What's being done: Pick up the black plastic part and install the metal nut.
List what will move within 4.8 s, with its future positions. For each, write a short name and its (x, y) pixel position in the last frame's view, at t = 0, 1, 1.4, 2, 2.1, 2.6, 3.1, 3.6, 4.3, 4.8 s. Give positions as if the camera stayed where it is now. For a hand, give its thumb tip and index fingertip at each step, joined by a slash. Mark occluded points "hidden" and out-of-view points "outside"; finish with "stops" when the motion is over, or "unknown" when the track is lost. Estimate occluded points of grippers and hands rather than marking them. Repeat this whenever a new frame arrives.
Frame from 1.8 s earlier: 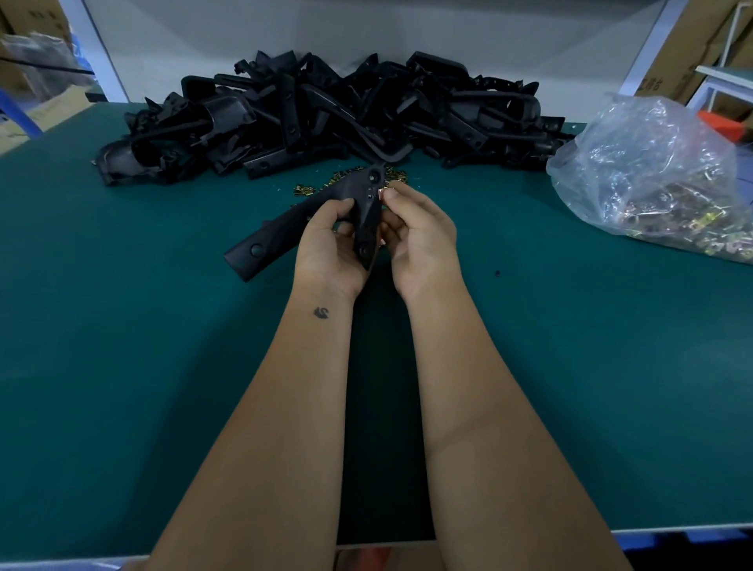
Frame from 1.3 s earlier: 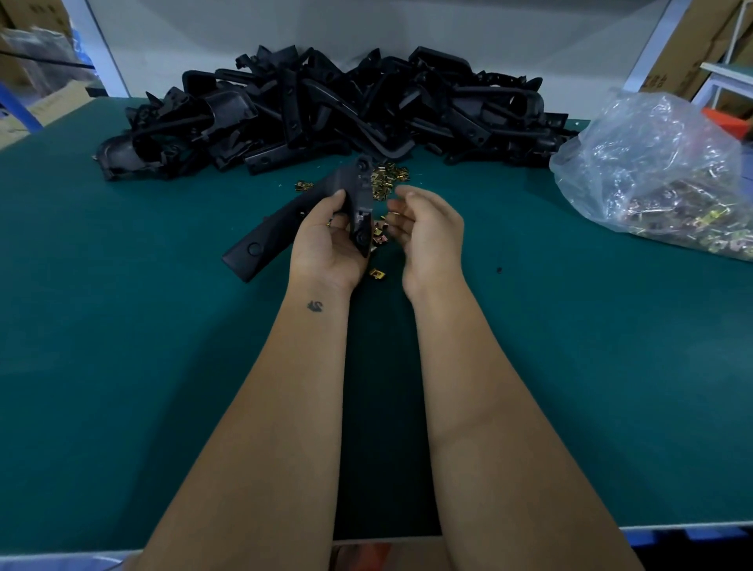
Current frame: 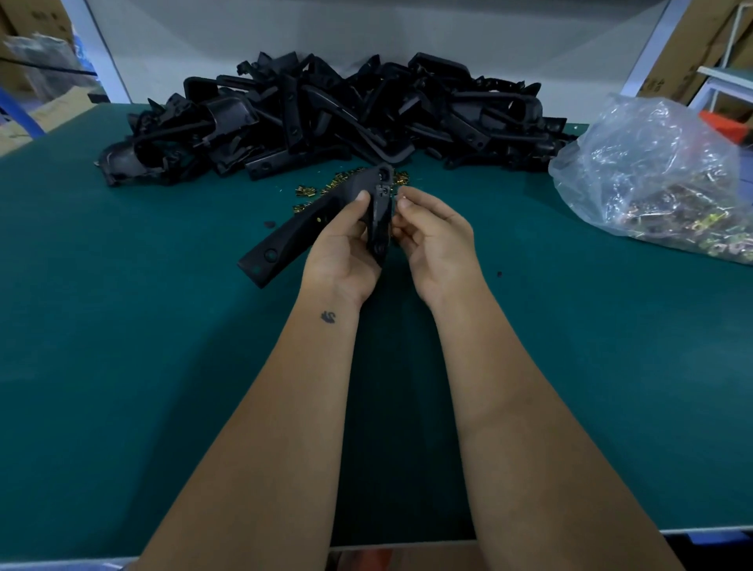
black angled plastic part: (329, 210) (338, 202) (339, 202) (341, 201) (342, 200) (333, 207) (326, 201) (293, 185) (318, 202) (322, 195)
brass clip nut: (395, 192) (400, 192) (397, 192) (397, 186) (397, 186) (376, 192) (373, 190) (341, 174) (366, 174) (363, 163)
left hand: (374, 201)/(388, 200) (383, 200)/(395, 194) (383, 200)/(394, 197) (381, 197)/(394, 195) (379, 196)/(396, 195) (363, 200)/(382, 201) (350, 216)/(365, 209) (318, 200)/(322, 196) (364, 204)/(362, 199) (363, 199)/(369, 198)
right hand: (395, 208)/(396, 194) (399, 197)/(406, 173) (393, 199)/(406, 183) (410, 190)/(404, 178) (414, 187)/(403, 173) (381, 197)/(383, 175) (399, 203)/(392, 195) (372, 253)/(368, 242) (391, 212)/(389, 201) (391, 208)/(387, 198)

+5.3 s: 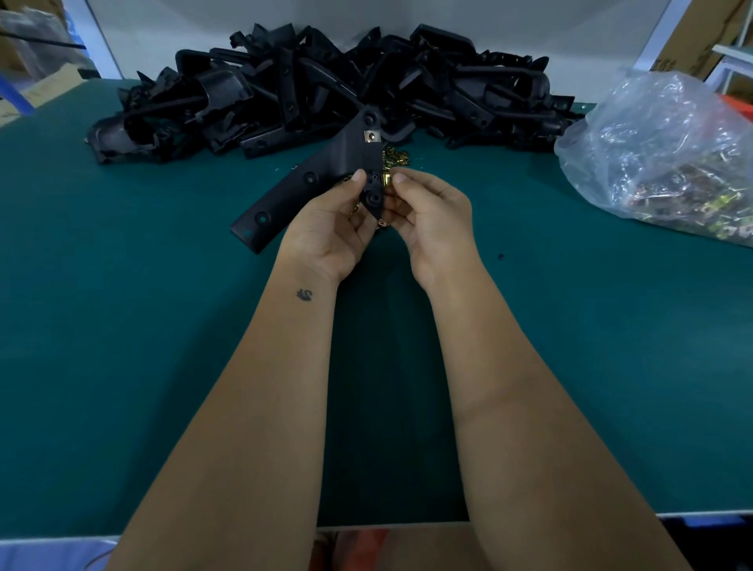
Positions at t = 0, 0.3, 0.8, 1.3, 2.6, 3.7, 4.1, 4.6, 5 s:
black angled plastic part: (326, 168) (328, 168) (329, 166) (322, 164) (318, 165) (328, 160) (326, 162) (304, 169) (317, 155)
brass clip nut: (372, 137) (378, 138) (385, 140) (375, 138) (370, 140) (389, 143) (382, 139) (346, 128) (371, 133)
brass clip nut: (387, 178) (386, 179) (385, 181) (374, 178) (377, 182) (389, 181) (373, 176) (353, 169) (370, 176)
left hand: (367, 178)/(373, 177) (370, 180)/(375, 177) (373, 179)/(375, 171) (361, 178)/(365, 171) (359, 177)/(369, 170) (371, 175)/(383, 170) (367, 174)/(379, 172) (344, 167)/(365, 170) (361, 169)/(369, 166)
right hand: (391, 187)/(388, 178) (391, 187)/(388, 179) (387, 187)/(385, 181) (375, 182)/(373, 182) (377, 190)/(373, 179) (376, 190)/(374, 187) (373, 182)/(368, 182) (378, 178)/(369, 170) (393, 178)/(375, 175)

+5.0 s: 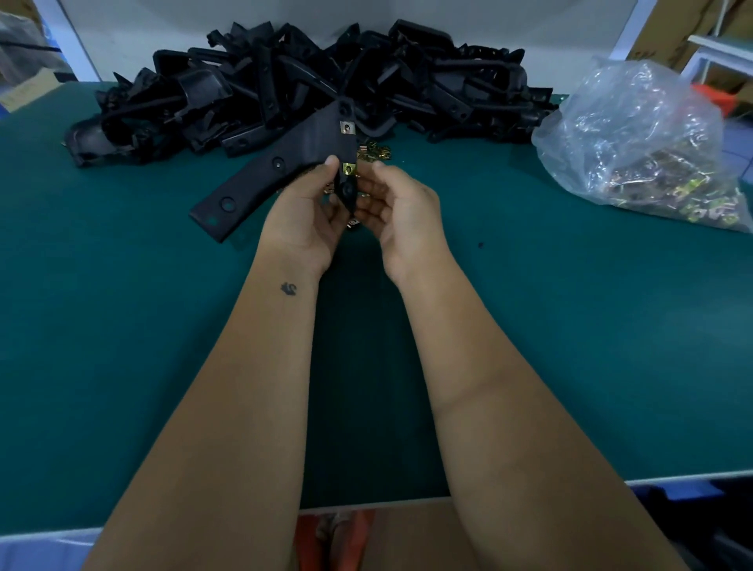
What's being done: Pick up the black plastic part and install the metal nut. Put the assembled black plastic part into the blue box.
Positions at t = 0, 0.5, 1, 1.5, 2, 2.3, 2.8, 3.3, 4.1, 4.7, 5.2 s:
black angled plastic part: (294, 151) (635, 158) outside outside hidden hidden hidden hidden hidden hidden hidden
black angled plastic part: hidden hidden hidden hidden hidden hidden (462, 79) (452, 35) (478, 129) (325, 130) (257, 139)
left hand: (339, 163)/(346, 160) (647, 199)/(660, 210) outside outside (475, 200)/(508, 189) (287, 184)/(311, 178) (285, 168)/(304, 158) (283, 163)/(299, 154) (293, 165)/(309, 154) (342, 147)/(348, 143) (287, 150)/(275, 142)
right hand: (370, 171)/(353, 168) (685, 189)/(681, 192) outside outside (610, 188)/(616, 164) (417, 189)/(418, 167) (449, 98)/(474, 73) (411, 33)/(425, 38) (476, 165)/(486, 137) (373, 139)/(364, 134) (353, 193)/(355, 178)

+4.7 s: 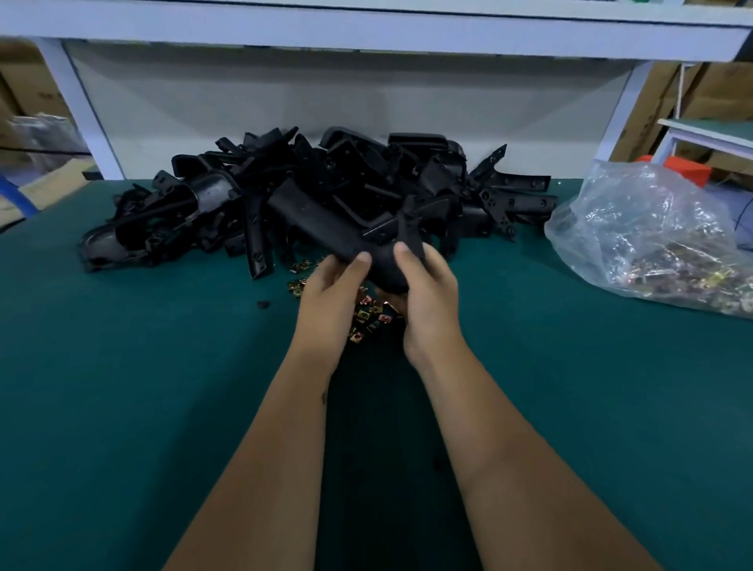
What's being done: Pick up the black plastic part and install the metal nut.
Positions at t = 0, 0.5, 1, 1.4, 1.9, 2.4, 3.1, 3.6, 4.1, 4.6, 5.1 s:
black angled plastic part: (347, 239) (277, 246) (300, 252) (320, 252) (324, 253) (322, 255) (333, 250) (337, 249) (340, 249) (337, 248) (294, 253)
brass clip nut: hidden hidden hidden (384, 261) (395, 250) (398, 248) (395, 248) (396, 249) (398, 250) (366, 237) (336, 225)
left hand: (364, 255)/(369, 247) (307, 254)/(296, 247) (329, 265)/(320, 258) (349, 264)/(344, 253) (360, 250)/(352, 249) (362, 249)/(348, 251) (386, 268)/(359, 249) (391, 272)/(360, 249) (399, 272)/(359, 246) (394, 274)/(361, 246) (340, 242)/(326, 238)
right hand: (395, 246)/(387, 243) (373, 295)/(374, 276) (363, 300)/(368, 299) (385, 269)/(382, 250) (392, 258)/(392, 253) (395, 256)/(396, 246) (395, 255)/(395, 244) (394, 254)/(401, 239) (397, 254)/(412, 247) (389, 248)/(407, 242) (420, 257)/(409, 249)

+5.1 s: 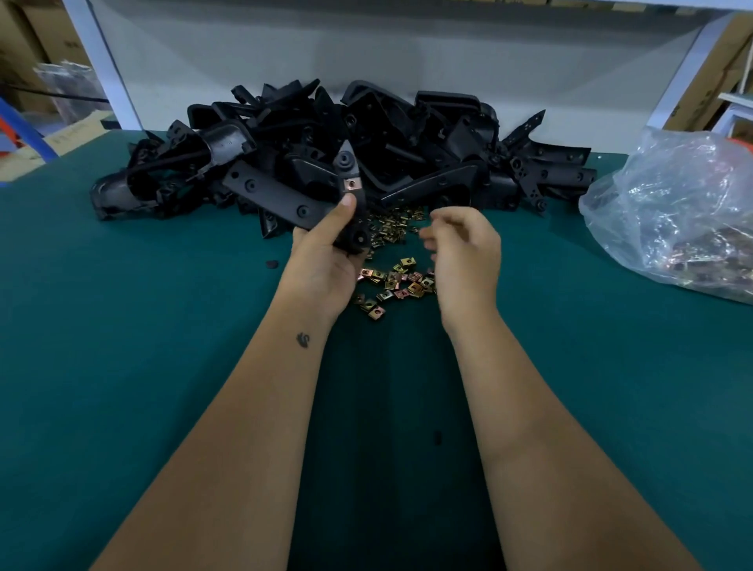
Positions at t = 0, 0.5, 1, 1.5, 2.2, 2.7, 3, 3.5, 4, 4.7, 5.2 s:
black angled plastic part: (306, 212) (303, 212) (292, 213) (294, 212) (312, 208) (327, 201) (334, 193) (336, 196) (344, 197) (348, 198) (329, 196)
brass clip nut: (352, 184) (350, 184) (338, 181) (342, 181) (359, 176) (379, 182) (390, 180) (394, 183) (405, 189) (404, 182) (381, 174)
brass clip nut: hidden hidden hidden (401, 240) (409, 208) (392, 219) (398, 219) (398, 225) (398, 223) (397, 221) (381, 213)
left hand: (354, 202)/(341, 198) (352, 204)/(336, 203) (343, 208)/(326, 203) (345, 208)/(328, 202) (357, 220)/(344, 211) (371, 227)/(359, 196) (378, 225)/(365, 187) (385, 233)/(372, 190) (394, 244)/(376, 201) (389, 228)/(398, 201) (376, 223)/(381, 198)
right hand: (439, 224)/(428, 214) (376, 257)/(379, 249) (372, 257)/(377, 247) (403, 238)/(395, 233) (410, 220)/(408, 207) (389, 226)/(395, 215) (394, 223)/(400, 213) (395, 226)/(408, 217) (394, 230)/(410, 219) (400, 219)/(411, 207) (396, 225)/(395, 187)

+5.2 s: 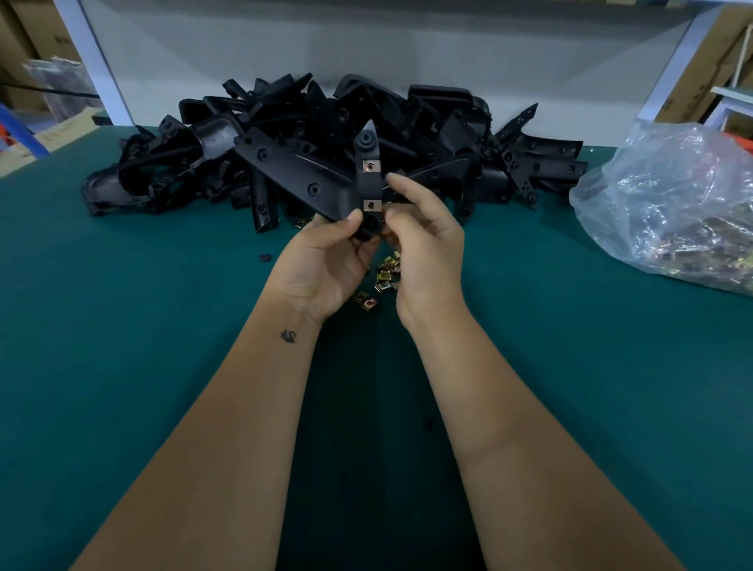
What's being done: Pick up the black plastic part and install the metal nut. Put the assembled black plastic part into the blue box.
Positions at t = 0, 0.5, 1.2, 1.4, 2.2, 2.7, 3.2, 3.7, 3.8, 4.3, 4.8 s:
black angled plastic part: (320, 188) (330, 192) outside outside outside hidden hidden hidden hidden hidden hidden
black angled plastic part: (442, 171) (442, 171) (442, 171) (442, 171) (442, 171) (442, 171) (442, 171) (442, 171) (442, 171) (452, 174) (326, 199)
brass clip nut: (371, 166) (379, 169) outside hidden hidden hidden hidden hidden hidden hidden hidden
left hand: (367, 215)/(372, 190) (371, 222)/(383, 201) outside/(727, 276) outside outside outside (330, 251)/(355, 253) (347, 235)/(364, 233) (343, 233)/(360, 228) (362, 206)/(392, 230) (343, 227)/(336, 213)
right hand: (387, 217)/(385, 179) (398, 220)/(384, 182) outside outside outside outside (415, 266)/(412, 251) (453, 227)/(456, 200) (455, 215)/(454, 199) (472, 204)/(486, 186) (434, 235)/(408, 199)

